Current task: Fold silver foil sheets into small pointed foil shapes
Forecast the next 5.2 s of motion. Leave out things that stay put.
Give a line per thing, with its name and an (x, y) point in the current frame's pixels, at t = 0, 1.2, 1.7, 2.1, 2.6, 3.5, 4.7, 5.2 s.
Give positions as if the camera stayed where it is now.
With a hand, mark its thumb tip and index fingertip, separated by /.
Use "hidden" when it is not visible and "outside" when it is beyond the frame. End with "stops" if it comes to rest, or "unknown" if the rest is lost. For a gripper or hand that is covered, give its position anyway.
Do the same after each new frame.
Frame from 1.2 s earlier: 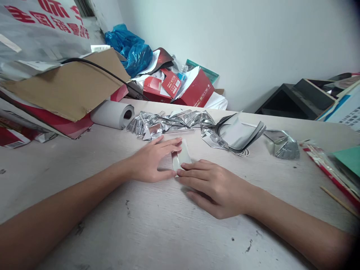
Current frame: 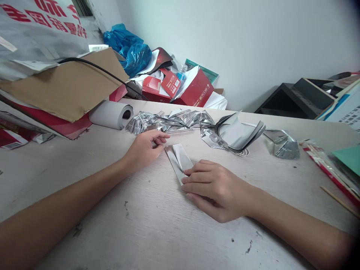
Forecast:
silver foil sheet: (180, 162) (183, 153) stops
left hand: (163, 144)/(170, 137) (178, 173)/(184, 170) (178, 173)/(182, 171) (181, 170)/(184, 171) (183, 170)/(185, 172) (186, 173)/(185, 172) (183, 168)/(182, 172) (183, 168)/(181, 168)
right hand: (191, 196)/(184, 193) (191, 179)/(181, 173) (189, 179)/(186, 175) (193, 172)/(186, 170) (191, 170)/(188, 170) stops

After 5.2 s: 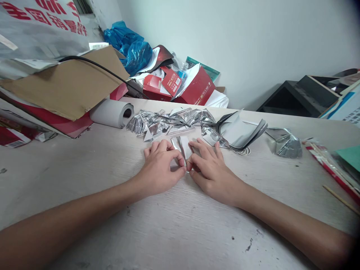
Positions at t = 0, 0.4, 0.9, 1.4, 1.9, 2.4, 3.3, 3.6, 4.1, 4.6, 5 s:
left hand: (184, 166)/(181, 167) (183, 166)/(182, 168) (180, 167)/(183, 167) (179, 165)/(182, 166) (176, 165)/(181, 167) (176, 165)/(181, 167) (176, 165)/(181, 167) (176, 165)/(181, 167) (180, 165)/(181, 150) (182, 165)/(183, 152) (171, 155)/(183, 154)
right hand: (194, 170)/(190, 171) (195, 170)/(188, 172) (194, 170)/(188, 171) (191, 170)/(189, 170) (191, 170)/(188, 171) (190, 169)/(188, 169) (190, 169)/(188, 169) (196, 172)/(188, 169) (193, 167)/(188, 167) (203, 166)/(191, 160) (208, 158)/(196, 152)

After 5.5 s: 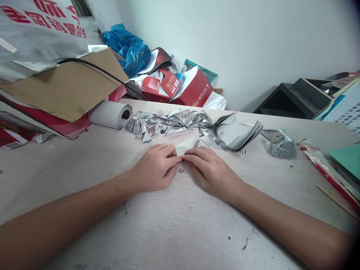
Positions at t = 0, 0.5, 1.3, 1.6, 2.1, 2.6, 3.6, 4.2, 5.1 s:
left hand: (175, 163)/(182, 163) (180, 177)/(188, 173) (181, 177)/(186, 176) (181, 177)/(186, 177) (180, 176)/(183, 178) (178, 163)/(178, 165) stops
right hand: (191, 164)/(181, 158) (189, 166)/(184, 161) (189, 170)/(183, 162) (192, 167)/(191, 164) (191, 177)/(186, 173) (191, 173)/(185, 172) (186, 167)/(187, 168) (188, 169)/(187, 169) (186, 166)/(187, 168)

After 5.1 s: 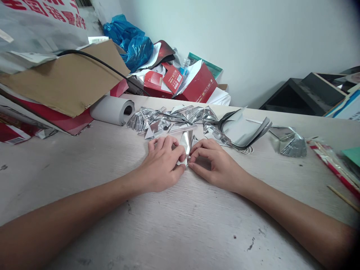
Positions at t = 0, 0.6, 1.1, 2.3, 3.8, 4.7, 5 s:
left hand: (181, 162)/(180, 162) (182, 162)/(180, 162) (183, 163)/(180, 162) (185, 174)/(186, 175) (191, 179)/(186, 173) (187, 178)/(189, 173) (183, 167)/(178, 170)
right hand: (190, 163)/(191, 165) (190, 162)/(191, 164) (190, 163)/(191, 164) (190, 162)/(191, 163) (198, 162)/(192, 163) (195, 161)/(192, 155) (193, 162)/(193, 145)

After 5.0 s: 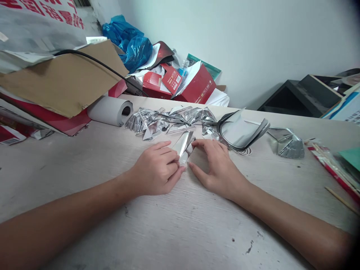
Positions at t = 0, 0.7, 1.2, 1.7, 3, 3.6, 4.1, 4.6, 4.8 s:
silver foil sheet: (184, 148) (177, 149) (179, 151) (180, 153) (185, 151) stops
left hand: (181, 168)/(176, 171) (181, 157)/(169, 146) (180, 160)/(172, 145) (175, 163)/(178, 140) (169, 173)/(179, 176) (177, 177)/(181, 180) (176, 164)/(179, 159) (173, 163)/(177, 164) (173, 162)/(175, 163)
right hand: (191, 163)/(192, 147) (198, 183)/(188, 165) (202, 166)/(194, 157) (192, 176)/(177, 171) (190, 171)/(189, 169) (191, 174)/(186, 167) (190, 168)/(186, 168) (189, 167)/(187, 169) (187, 166)/(185, 166)

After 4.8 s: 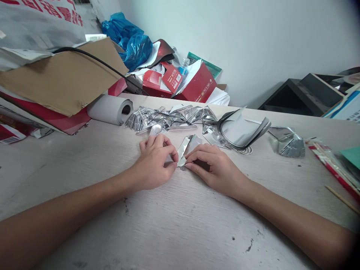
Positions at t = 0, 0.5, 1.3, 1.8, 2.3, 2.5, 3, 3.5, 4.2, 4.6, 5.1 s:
left hand: (173, 161)/(176, 162) (173, 161)/(175, 162) (180, 161)/(174, 163) (178, 160)/(175, 162) (177, 160)/(176, 161) (178, 160)/(179, 158) (183, 173)/(180, 170) (184, 173)/(179, 169) (179, 169)/(180, 172) (180, 173)/(178, 172) (175, 171)/(167, 176)
right hand: (187, 165)/(186, 165) (186, 161)/(188, 162) (185, 159)/(189, 160) (186, 157)/(189, 159) (187, 155)/(191, 158) (188, 155)/(191, 159) (187, 157)/(191, 159) (186, 157)/(192, 159) (188, 160)/(185, 161) (184, 161)/(185, 161) (184, 160)/(185, 162)

